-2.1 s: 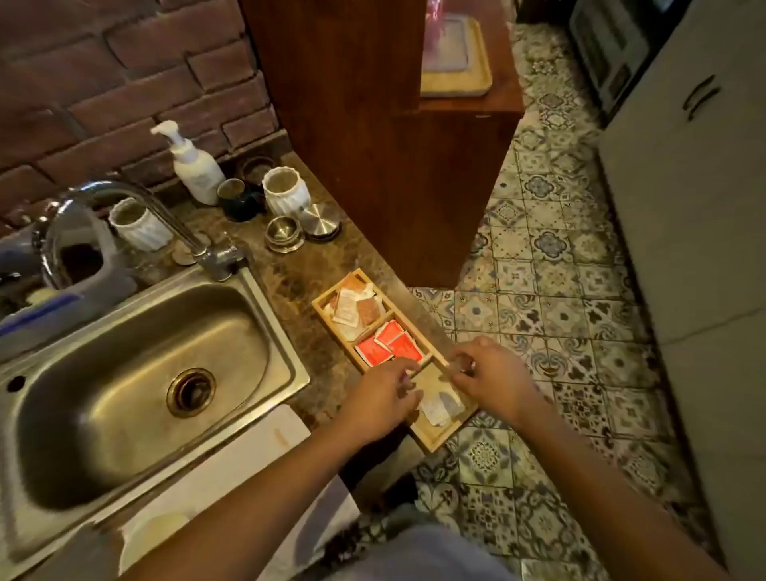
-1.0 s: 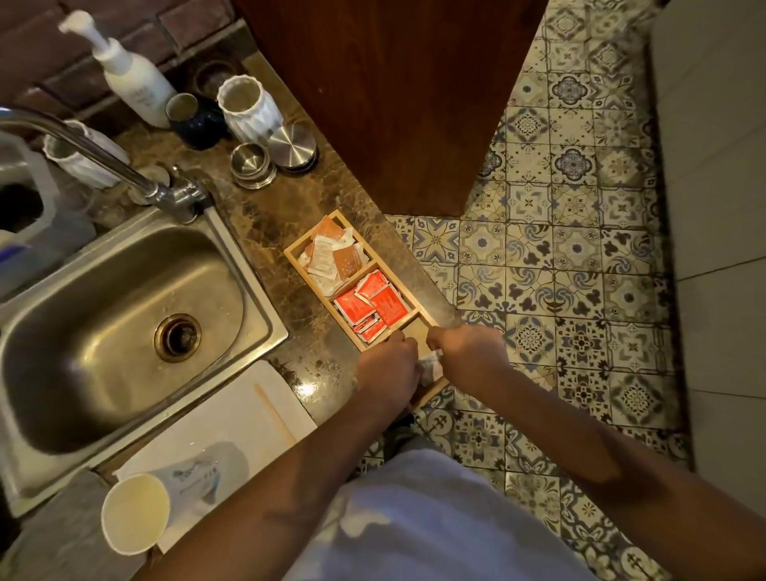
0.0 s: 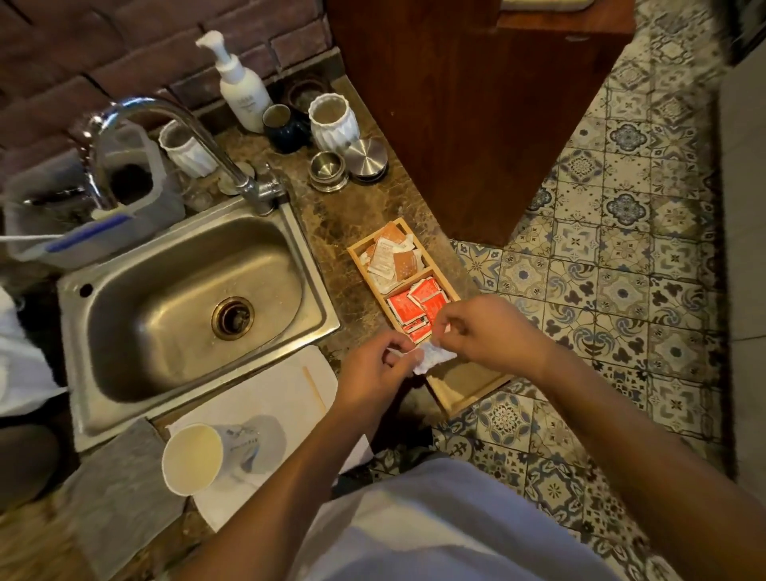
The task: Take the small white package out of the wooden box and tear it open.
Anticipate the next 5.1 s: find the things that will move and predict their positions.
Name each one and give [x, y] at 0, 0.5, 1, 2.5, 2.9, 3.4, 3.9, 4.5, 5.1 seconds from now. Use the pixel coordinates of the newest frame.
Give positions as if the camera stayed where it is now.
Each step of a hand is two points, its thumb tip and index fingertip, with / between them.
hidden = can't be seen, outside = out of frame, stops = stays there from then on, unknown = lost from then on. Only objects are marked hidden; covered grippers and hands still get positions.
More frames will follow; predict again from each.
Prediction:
small white package: [431, 356] [295, 400] [132, 485] [104, 506] [150, 506] [139, 500] [152, 513] [156, 510] [137, 519]
left hand: [420, 351]/[416, 351] [293, 376]/[288, 367] [129, 470]/[125, 461] [118, 497]/[102, 482] [140, 490]/[146, 477] [164, 481]/[135, 467] [149, 488]/[156, 477] [149, 489]/[163, 482] [138, 489]/[147, 488]
right hand: [437, 336]/[435, 339] [284, 366]/[288, 362] [154, 452]/[166, 443] [122, 482]/[124, 485] [146, 477]/[161, 482] [155, 466]/[151, 481] [152, 476]/[149, 479] [159, 477]/[159, 477] [135, 486]/[147, 480]

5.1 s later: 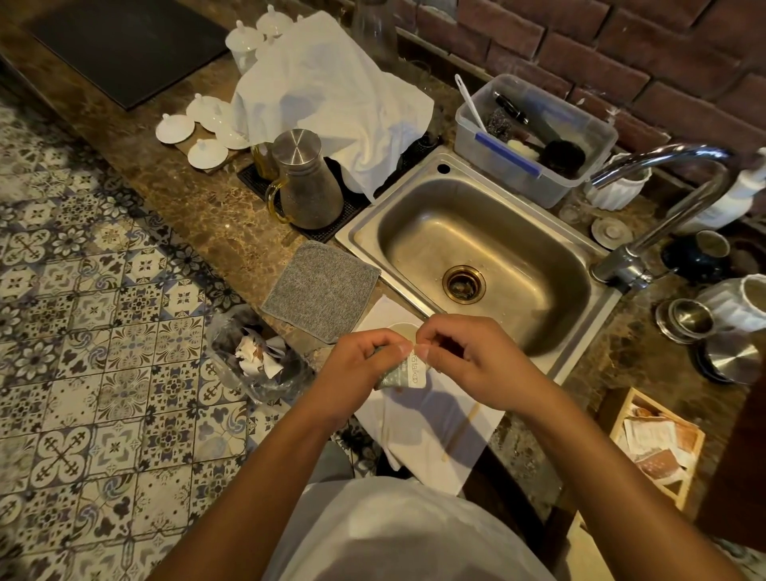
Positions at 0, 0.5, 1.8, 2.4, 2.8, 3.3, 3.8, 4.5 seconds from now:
small white package: [405, 371] [406, 365] [399, 369] [401, 349] [399, 351] [396, 351] [400, 347] [403, 351]
left hand: [407, 347]/[418, 359] [414, 336]/[423, 350] [408, 349]/[416, 356] [413, 347]/[416, 352] [411, 350]/[412, 358] [411, 347]/[413, 358] [413, 350]/[412, 363] [416, 358]/[412, 377]
right hand: [417, 349]/[421, 354] [422, 340]/[425, 343] [416, 350]/[417, 355] [416, 359]/[423, 363] [418, 359]/[420, 365] [418, 357]/[418, 358] [415, 366]/[418, 371] [418, 370]/[425, 376]

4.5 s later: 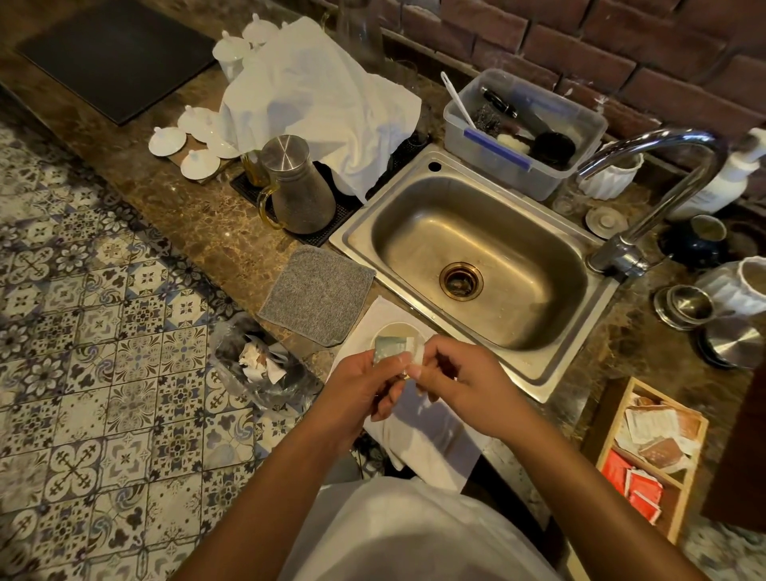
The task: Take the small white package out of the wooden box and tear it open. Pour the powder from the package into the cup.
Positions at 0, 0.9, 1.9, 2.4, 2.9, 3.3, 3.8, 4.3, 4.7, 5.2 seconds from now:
small white package: [395, 351] [393, 351] [393, 344] [383, 337] [405, 354] [411, 363] [409, 361] [419, 372] [424, 396] [420, 373]
torn white package strip: hidden hidden [432, 344] [499, 320] [525, 380] [523, 422] [513, 434] stops
left hand: [409, 357]/[405, 376] [408, 357]/[409, 377] [418, 352]/[421, 361] [407, 345]/[405, 361] [424, 361]/[431, 380] [431, 373]/[433, 391] [428, 374]/[429, 392] [434, 376]/[426, 412] [435, 387]/[413, 433] [397, 371]/[413, 377]
right hand: [411, 369]/[418, 374] [415, 364]/[416, 366] [425, 349]/[425, 343] [482, 325]/[478, 333] [518, 383]/[514, 399] [526, 423]/[522, 447] [525, 408]/[527, 413] [438, 364]/[422, 336] [436, 382]/[424, 372] [437, 372]/[436, 372]

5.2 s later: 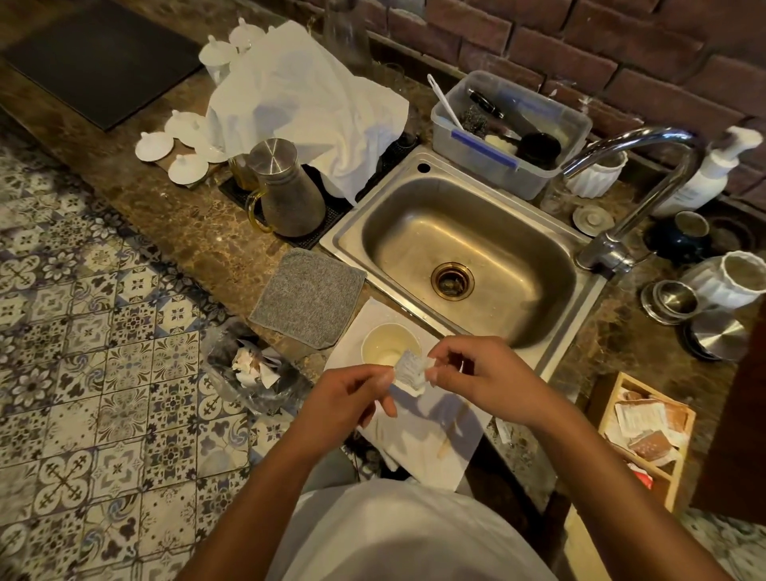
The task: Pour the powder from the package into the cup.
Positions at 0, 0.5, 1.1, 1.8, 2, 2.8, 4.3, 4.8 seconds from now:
small white package: [410, 373] [408, 371] [396, 370] [396, 375] [396, 377] [395, 379] [394, 372] [393, 372]
left hand: [387, 371]/[404, 377] [396, 382]/[404, 391] [384, 372]/[388, 399] [384, 377]/[388, 397] [384, 378]/[389, 397] [382, 378]/[389, 398] [382, 367]/[386, 394] [381, 371]/[384, 395]
right hand: [427, 371]/[427, 371] [411, 372]/[429, 392] [403, 375]/[417, 398] [400, 378]/[412, 404] [401, 380]/[409, 404] [400, 379]/[408, 404] [405, 370]/[409, 389] [405, 368]/[410, 387]

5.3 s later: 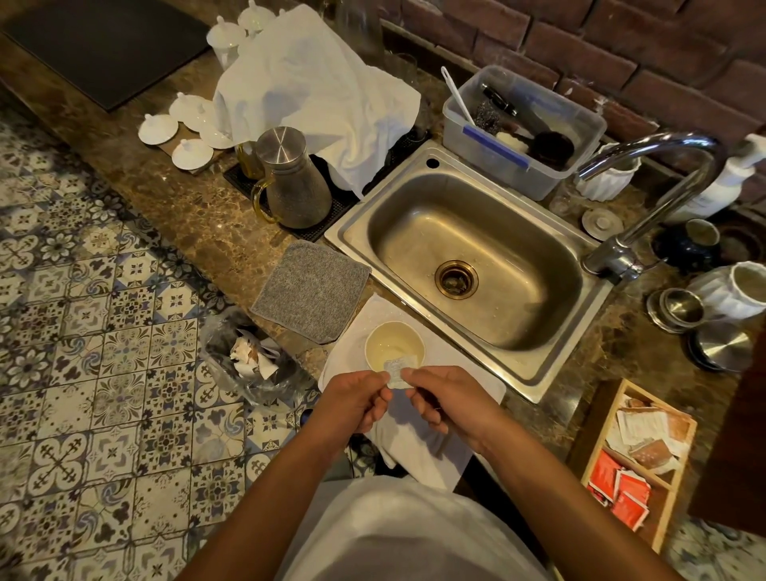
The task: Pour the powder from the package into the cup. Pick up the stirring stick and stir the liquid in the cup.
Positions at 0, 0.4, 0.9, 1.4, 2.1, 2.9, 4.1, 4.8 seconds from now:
small white package: [399, 373] [397, 377] [401, 383] [408, 384] [525, 426] [512, 434] stops
wooden stirring stick: [440, 446] [440, 446] [440, 446] [440, 446] [440, 446] [440, 446] [486, 380] [400, 363]
left hand: [388, 373]/[390, 396] [388, 372]/[391, 399] [391, 380]/[392, 405] [398, 379]/[399, 406] [459, 422]/[461, 430] [461, 437]/[441, 427] [477, 395]/[479, 398] [413, 372]/[418, 375]
right hand: [402, 370]/[407, 396] [402, 371]/[409, 397] [402, 369]/[402, 392] [415, 373]/[415, 398] [535, 425]/[538, 437] [521, 429]/[525, 432] [498, 376]/[498, 396] [440, 380]/[436, 394]

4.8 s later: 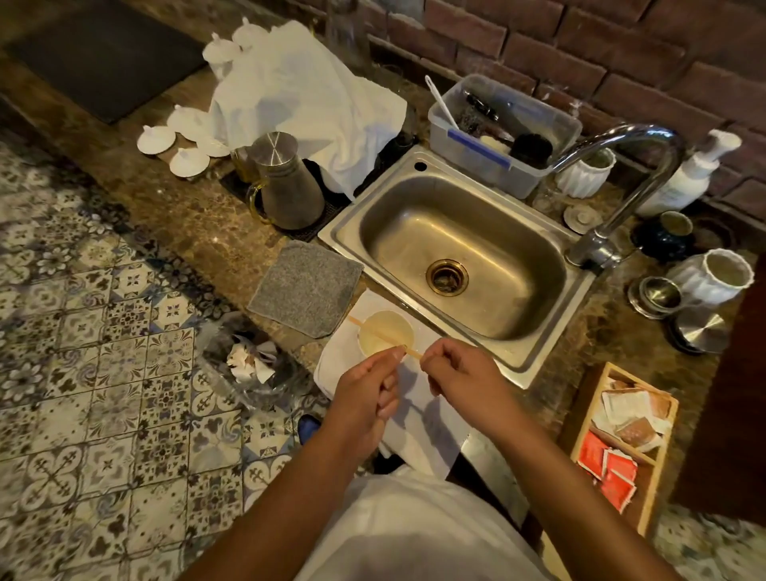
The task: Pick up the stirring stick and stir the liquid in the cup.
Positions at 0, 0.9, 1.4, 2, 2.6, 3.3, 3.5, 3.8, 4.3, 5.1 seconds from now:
wooden stirring stick: [389, 340] [431, 329] [407, 334] [380, 335] [365, 331] [385, 340] [386, 332] [374, 348] [372, 343] [369, 334]
left hand: [402, 353]/[408, 357] [362, 334]/[353, 336] [360, 334]/[355, 348] stops
right hand: [428, 359]/[425, 373] [459, 334]/[454, 344] [429, 331]/[434, 340] [397, 326]/[406, 328] [375, 325]/[381, 334] [397, 341]/[403, 342] [399, 324]/[403, 325] [387, 345]/[394, 352] [385, 325]/[391, 328] [385, 333]/[384, 329]

